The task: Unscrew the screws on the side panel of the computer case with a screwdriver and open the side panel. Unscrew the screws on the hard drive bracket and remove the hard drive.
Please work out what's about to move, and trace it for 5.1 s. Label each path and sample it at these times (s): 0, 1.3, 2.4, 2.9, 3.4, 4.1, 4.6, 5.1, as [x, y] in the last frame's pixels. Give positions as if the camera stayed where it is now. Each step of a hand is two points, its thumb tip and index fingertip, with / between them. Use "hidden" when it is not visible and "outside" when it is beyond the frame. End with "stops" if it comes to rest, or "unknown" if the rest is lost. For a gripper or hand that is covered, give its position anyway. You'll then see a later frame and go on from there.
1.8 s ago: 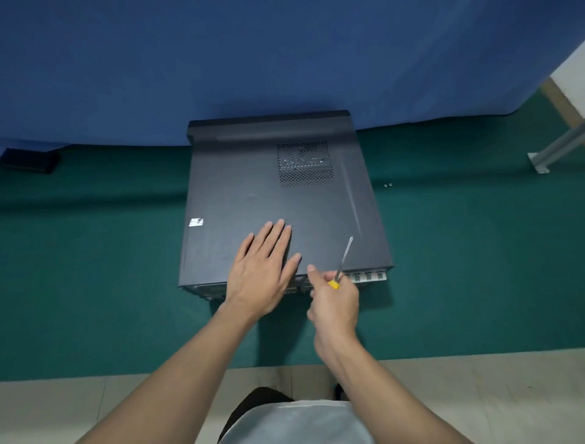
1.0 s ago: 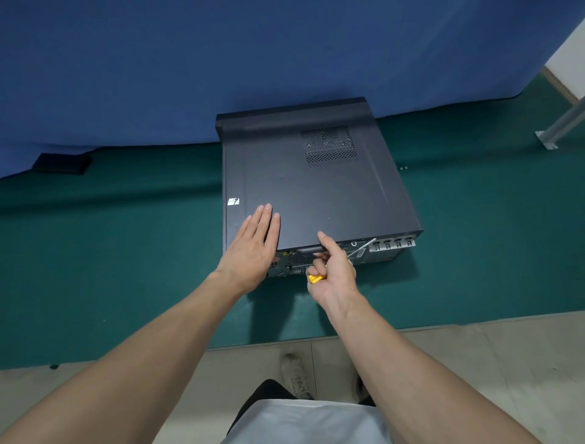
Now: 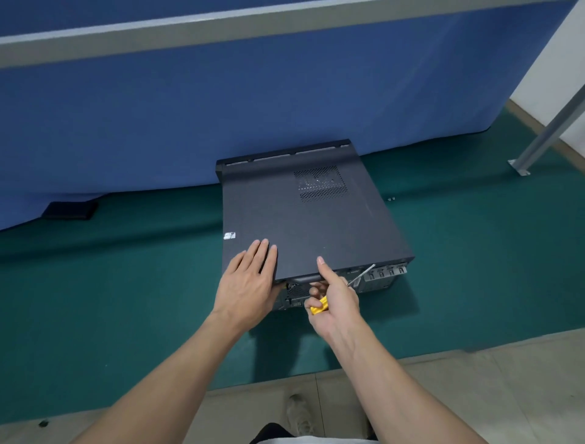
yellow-handled screwdriver: [336, 295] outside [521, 279] [499, 278] [413, 212] [381, 163] [369, 147] [368, 143]
dark gray vented side panel: [307, 211] [529, 160] [494, 220] [491, 221] stops
left hand: [275, 289]/[266, 251] [426, 224]/[416, 173] [421, 258]/[401, 236] [422, 254]/[401, 228] [393, 247]/[368, 221] [334, 201]/[323, 177] [337, 194]/[322, 185] [336, 193]/[322, 186]
right hand: [313, 261]/[319, 275] [556, 178]/[565, 174] [507, 258]/[506, 275] [486, 277]/[483, 279] [406, 222]/[409, 216] [377, 158]/[379, 161] [362, 145]/[368, 150] [361, 143]/[368, 146]

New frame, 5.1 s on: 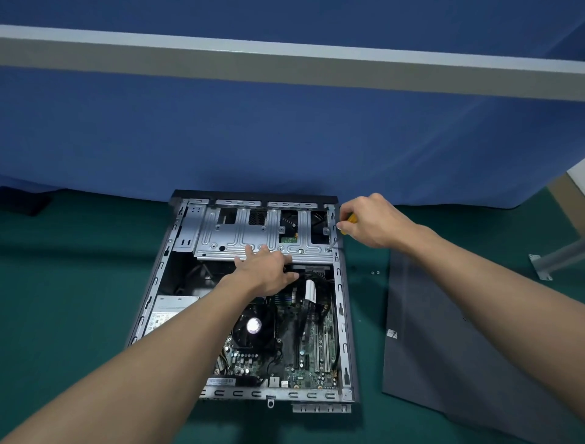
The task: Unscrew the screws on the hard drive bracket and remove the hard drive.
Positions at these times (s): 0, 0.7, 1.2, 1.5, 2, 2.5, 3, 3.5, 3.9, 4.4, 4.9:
yellow-handled screwdriver: [347, 225] [335, 229] [338, 229] [336, 226] [336, 223] [333, 225] [334, 224] [338, 230] stops
right hand: [340, 221]/[345, 230] [325, 222]/[344, 221] [324, 212]/[344, 217] [343, 221]/[342, 223] [338, 220]/[337, 222] [337, 224]/[333, 224] [325, 221]/[335, 220] [322, 212]/[349, 220] [318, 212]/[348, 220] [322, 207]/[349, 217] [329, 211]/[347, 217]

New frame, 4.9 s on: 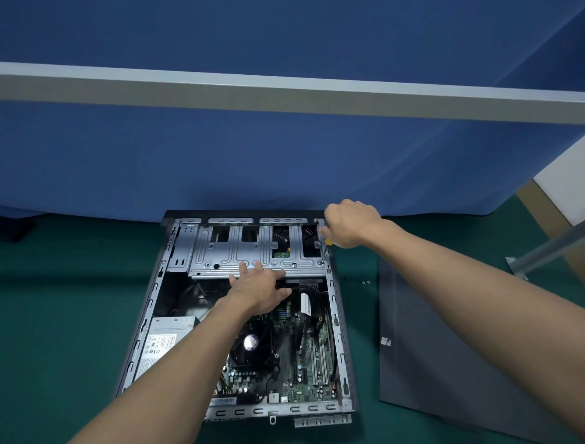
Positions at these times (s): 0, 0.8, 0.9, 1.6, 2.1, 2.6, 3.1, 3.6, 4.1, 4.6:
yellow-handled screwdriver: [328, 242] [329, 242] [325, 241] [324, 231] [336, 231] [377, 220] [391, 238] [392, 244] stops
left hand: [289, 287]/[282, 267] [289, 288]/[281, 268] [289, 288]/[282, 268] [315, 262]/[307, 250] [319, 260]/[316, 257] [321, 258]/[316, 259] [308, 273]/[311, 266] [319, 260]/[314, 256] [314, 258]/[308, 256] [318, 265]/[318, 265]
right hand: [320, 225]/[337, 231] [317, 222]/[339, 231] [324, 230]/[329, 230] [318, 226]/[326, 225] [331, 230]/[333, 224] [380, 212]/[384, 216] [395, 228]/[399, 234] [397, 230]/[398, 243] [399, 229]/[400, 242] [398, 233]/[399, 248]

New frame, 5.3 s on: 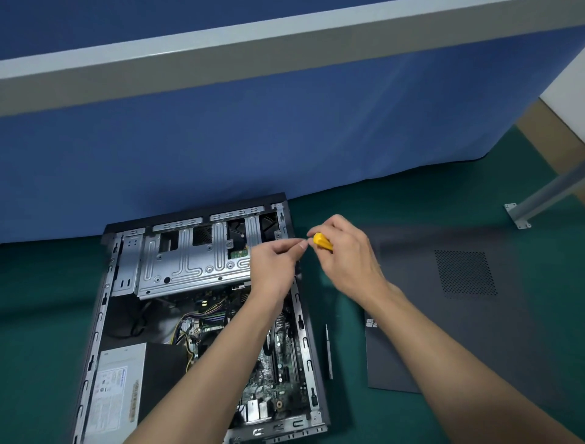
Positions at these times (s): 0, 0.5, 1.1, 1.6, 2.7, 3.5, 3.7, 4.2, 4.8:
yellow-handled screwdriver: [326, 243] [324, 244] [331, 271] [270, 202] [209, 223] [208, 226] [212, 226] stops
small silver screw: [306, 241] [304, 238] [299, 250] [294, 260] hidden hidden hidden hidden hidden
left hand: [305, 242]/[308, 239] [287, 237]/[296, 237] [242, 254]/[206, 235] [226, 264]/[209, 234] [229, 268]/[214, 238] stops
right hand: [313, 239]/[309, 233] [311, 243]/[307, 238] [321, 268]/[319, 267] [256, 177]/[263, 175] [208, 202]/[217, 206] [188, 216]/[214, 209] [208, 208]/[215, 212] [186, 218]/[216, 210] [190, 211]/[215, 210]

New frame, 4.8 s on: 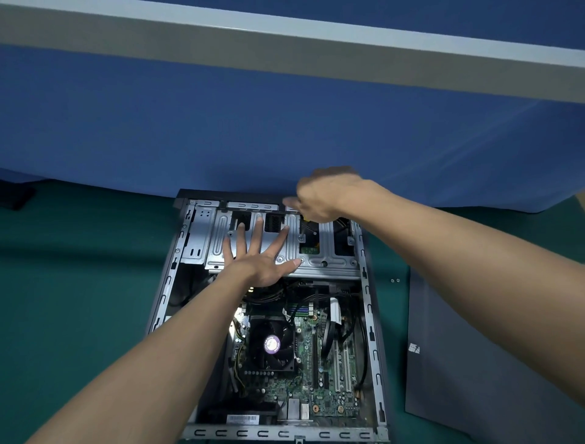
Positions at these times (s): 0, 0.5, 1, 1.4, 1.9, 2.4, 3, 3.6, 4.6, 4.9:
right hand: [288, 198]/[315, 203] [286, 208]/[315, 206] [301, 216]/[315, 212] [314, 202]/[301, 207] [301, 211]/[306, 200] [295, 211]/[313, 198] [299, 195]/[319, 201] [309, 204]/[309, 206] [298, 206]/[316, 196] [313, 203]/[315, 203]

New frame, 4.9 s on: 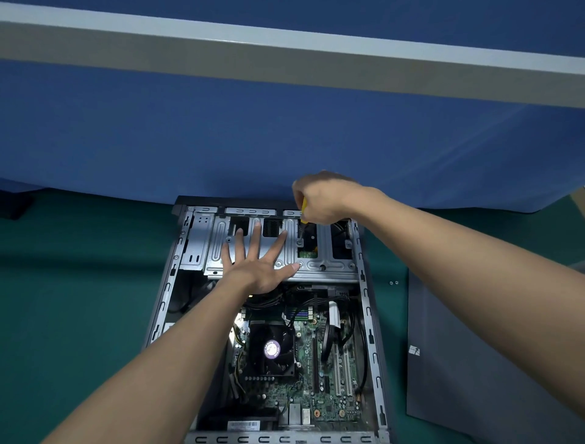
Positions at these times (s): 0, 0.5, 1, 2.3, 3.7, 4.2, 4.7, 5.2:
yellow-handled screwdriver: [303, 214] [306, 211] [307, 206] [361, 248] [395, 264] [395, 283] [386, 286] [387, 291]
small silver screw: [300, 243] [300, 243] [300, 242] hidden [336, 250] [373, 272] [374, 279] [375, 285]
left hand: [299, 264]/[283, 232] [299, 262]/[283, 231] [298, 243]/[298, 237] [293, 251]/[290, 245] [338, 251]/[342, 251] [379, 274]/[391, 275] [372, 273]/[362, 240] [374, 274]/[366, 241]
right hand: [311, 208]/[312, 207] [301, 211]/[312, 204] [290, 202]/[312, 199] [363, 257]/[369, 257] [381, 249]/[387, 273] [393, 278]/[384, 269] [386, 285]/[383, 290] [382, 292]/[384, 293]

